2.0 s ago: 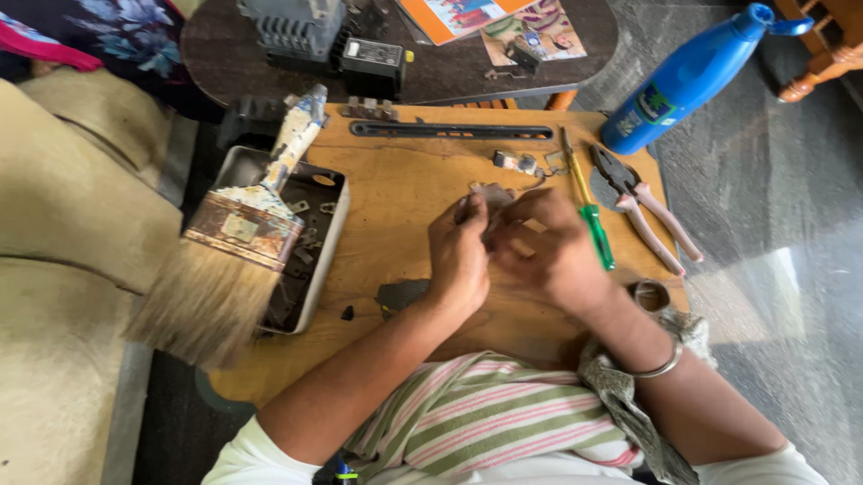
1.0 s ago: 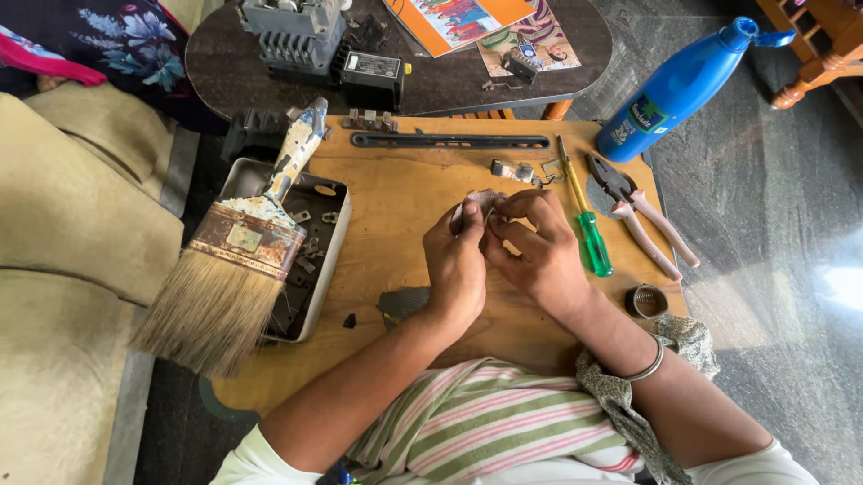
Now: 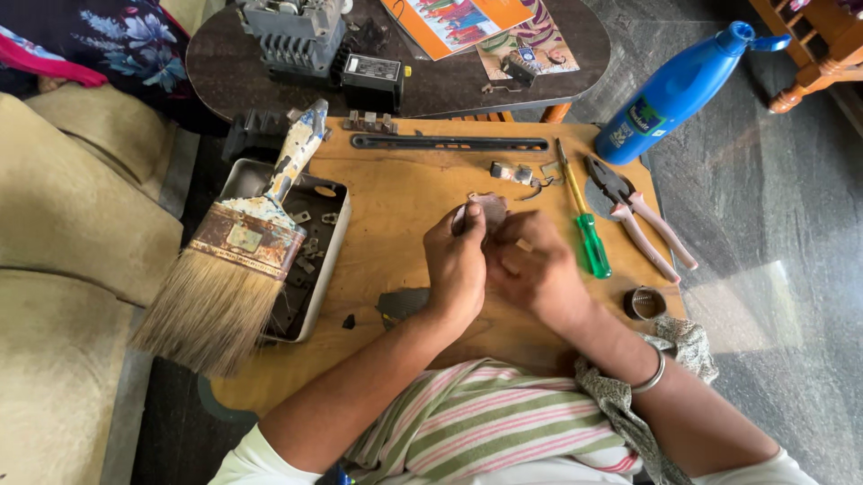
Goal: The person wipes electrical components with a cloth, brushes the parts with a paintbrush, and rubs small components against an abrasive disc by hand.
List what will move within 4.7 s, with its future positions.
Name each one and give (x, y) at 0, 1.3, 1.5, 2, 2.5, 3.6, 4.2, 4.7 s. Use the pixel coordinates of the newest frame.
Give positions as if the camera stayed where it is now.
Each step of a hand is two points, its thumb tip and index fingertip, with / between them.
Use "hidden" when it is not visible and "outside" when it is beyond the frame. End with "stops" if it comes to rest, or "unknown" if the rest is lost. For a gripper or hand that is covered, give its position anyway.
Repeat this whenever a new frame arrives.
small slotted metal contact: hidden hidden hidden hidden hidden (501, 223) (507, 214) (556, 194)
right hand: (494, 245)/(499, 241) (498, 253)/(503, 244) (503, 249)/(499, 242) (496, 256)/(502, 245) (494, 255)/(501, 250) (498, 252)/(500, 244) (511, 235)/(513, 222) (581, 192)/(561, 188)

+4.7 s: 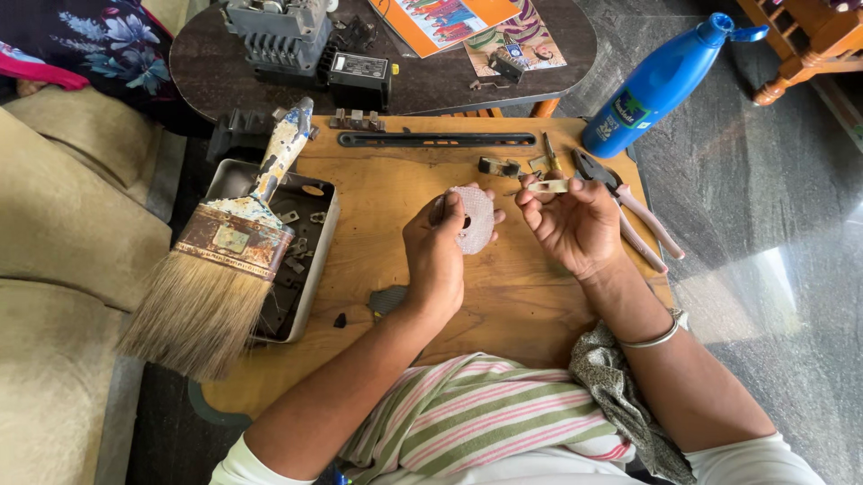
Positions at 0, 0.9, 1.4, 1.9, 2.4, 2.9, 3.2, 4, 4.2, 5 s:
round abrasive disc: (469, 220) (486, 218) (487, 222) (491, 225) (489, 223) (498, 227) (498, 226) (449, 198) stops
small slotted metal contact: (547, 186) (509, 201) (508, 202) (515, 196) (517, 195) (523, 194) (545, 191) hidden hidden (538, 217)
left hand: (455, 193)/(474, 187) (477, 203)/(490, 201) (488, 208)/(496, 214) (491, 213)/(497, 217) (493, 210)/(496, 209) (499, 216)/(503, 211) (500, 218)/(508, 212) (443, 187)/(451, 186) (441, 184)/(448, 180) (439, 181)/(446, 176)
right hand: (572, 183)/(553, 179) (516, 223)/(534, 205) (510, 224)/(512, 208) (516, 216)/(518, 210) (521, 217)/(522, 210) (536, 206)/(535, 204) (572, 185)/(545, 183) (539, 201)/(544, 192) (527, 224)/(528, 212) (545, 202)/(546, 181)

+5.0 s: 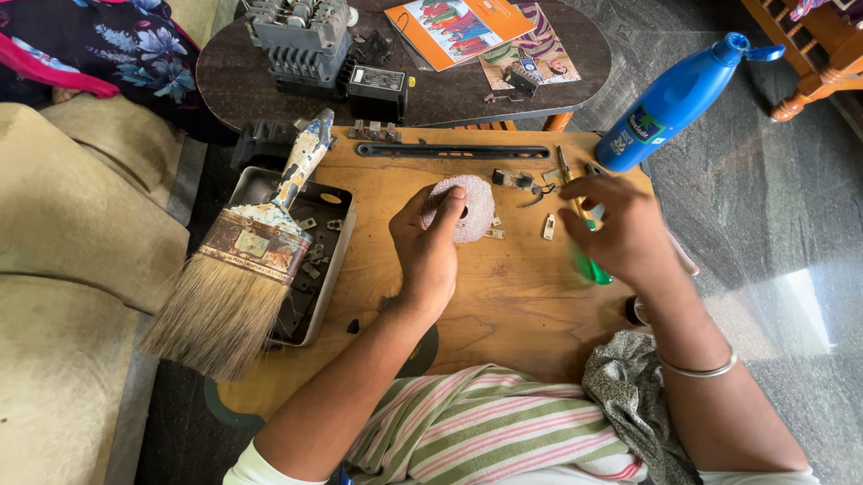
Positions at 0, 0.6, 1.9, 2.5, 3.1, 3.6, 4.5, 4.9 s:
round abrasive disc: (462, 209) hidden (383, 120) (407, 129) (403, 159) (393, 127) (395, 125) (402, 142)
wide paintbrush with chipped handle: (252, 245) (252, 245) (534, 73) (547, 84) (513, 136) (551, 152) (599, 111) (579, 125)
left hand: (458, 194)/(464, 189) (439, 197)/(443, 194) (357, 130)/(367, 110) (382, 136)/(390, 119) (372, 146)/(383, 126) (367, 153)/(390, 129) (362, 151)/(390, 111) (383, 171)/(392, 142)
right hand: (561, 217)/(563, 196) (320, 202)/(256, 193) (557, 119)/(572, 142) (560, 123)/(585, 141) (557, 159)/(574, 181) (594, 168)/(594, 203) (612, 152)/(624, 175) (611, 153)/(635, 185)

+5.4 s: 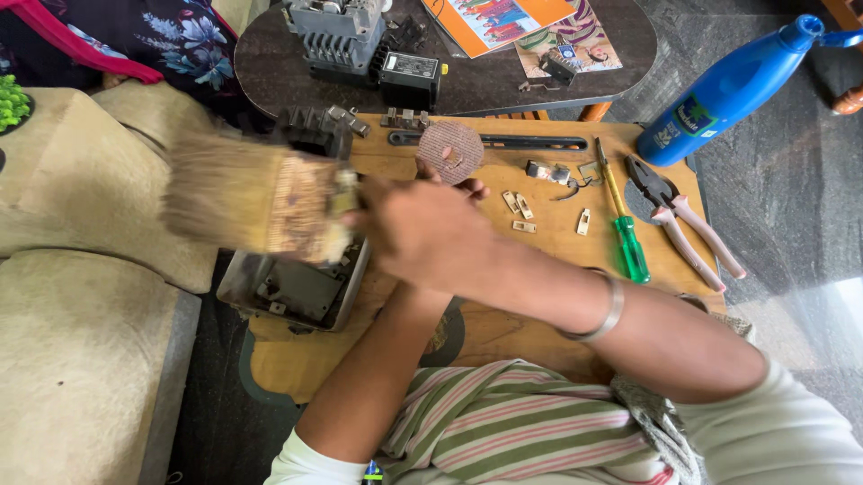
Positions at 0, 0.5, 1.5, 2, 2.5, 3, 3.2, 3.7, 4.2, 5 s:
round abrasive disc: (450, 152) (456, 154) (481, 165) (470, 165) (485, 178) (517, 203) (519, 204) (520, 199) (522, 207) (516, 225)
wide paintbrush with chipped handle: (303, 206) (234, 236) (236, 249) stops
small slotted metal contact: (523, 226) (523, 226) (523, 226) (516, 229) (551, 215) (537, 213) (538, 216) (543, 207) (542, 213) (541, 223)
left hand: (410, 201)/(444, 181) (428, 165)/(455, 154) (459, 170)/(483, 168) (447, 170)/(472, 167) (458, 179)/(484, 177) (498, 190)/(522, 194) (523, 207)/(532, 202) (523, 210)/(525, 207) (517, 215)/(531, 206) (497, 198)/(533, 213)
right hand: (346, 221)/(378, 213) (285, 284)/(300, 244) (599, 202)/(598, 196) (529, 234)/(535, 222) (566, 220)/(570, 234) (574, 229)/(552, 219) (576, 229)/(550, 216) (532, 226)/(550, 198) (550, 222)/(548, 192) (543, 236)/(536, 214)

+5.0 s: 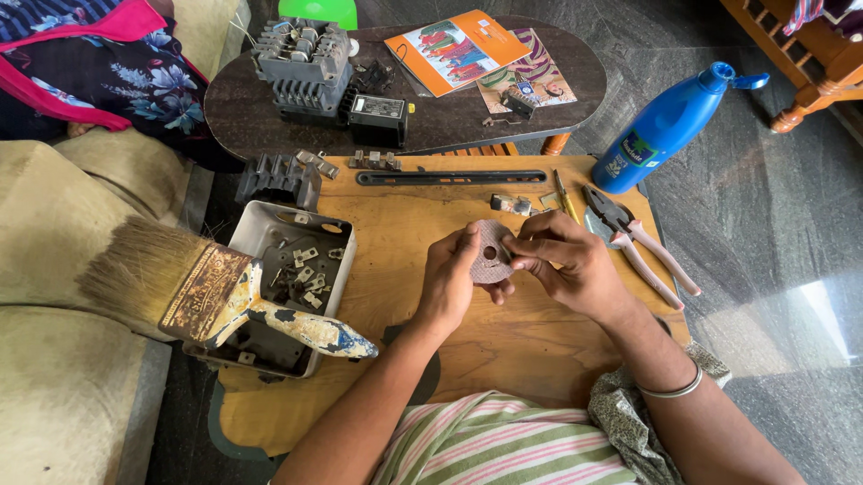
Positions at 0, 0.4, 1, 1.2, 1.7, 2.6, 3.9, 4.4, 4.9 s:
round abrasive disc: (489, 252) (502, 261) (494, 254) (498, 259) (504, 263) (487, 246) (476, 234) stops
small slotted metal contact: (510, 253) (505, 252) (497, 249) (502, 249) (502, 251) (502, 255) (493, 241) stops
left hand: (470, 227)/(505, 239) (481, 232)/(513, 252) (474, 229)/(506, 239) (484, 232)/(512, 238) (490, 238)/(514, 253) (468, 224)/(497, 238) (454, 210)/(485, 228) (458, 213)/(489, 232) (456, 212)/(487, 223)

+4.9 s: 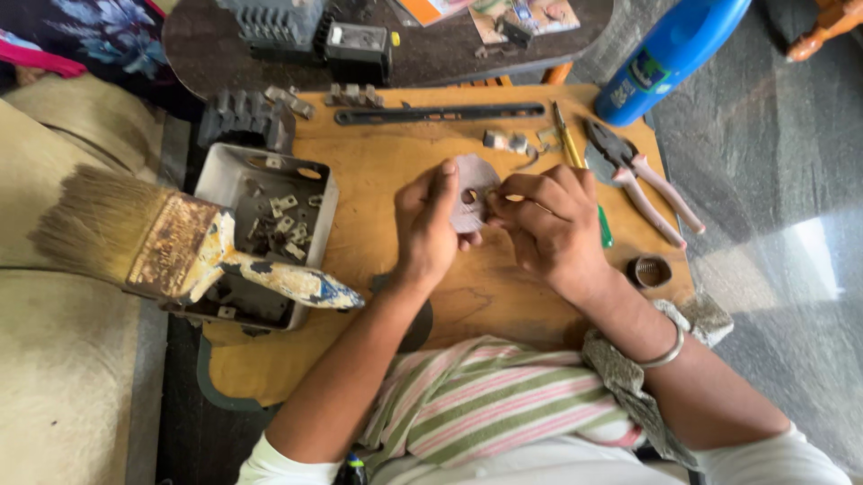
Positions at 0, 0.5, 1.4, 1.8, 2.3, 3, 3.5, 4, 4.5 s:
round abrasive disc: (471, 193) (475, 195) (487, 208) (490, 206) (486, 205) (483, 203) (487, 204) (485, 213) (481, 227)
small slotted metal contact: (487, 202) (491, 199) (514, 183) (525, 176) (508, 187) (505, 186) (509, 189) (501, 202) (495, 219)
left hand: (445, 167)/(479, 179) (453, 169)/(484, 182) (473, 183)/(498, 198) (470, 179)/(496, 197) (466, 179)/(491, 192) (493, 198)/(498, 196) (497, 202)/(507, 196) (481, 194)/(505, 182) (461, 179)/(506, 198)
right hand: (500, 216)/(499, 205) (508, 211)/(501, 198) (510, 202)/(507, 194) (521, 194)/(534, 160) (517, 205)/(515, 203) (520, 205)/(533, 167) (515, 211)/(518, 172) (510, 223)/(507, 187) (508, 246)/(497, 222)

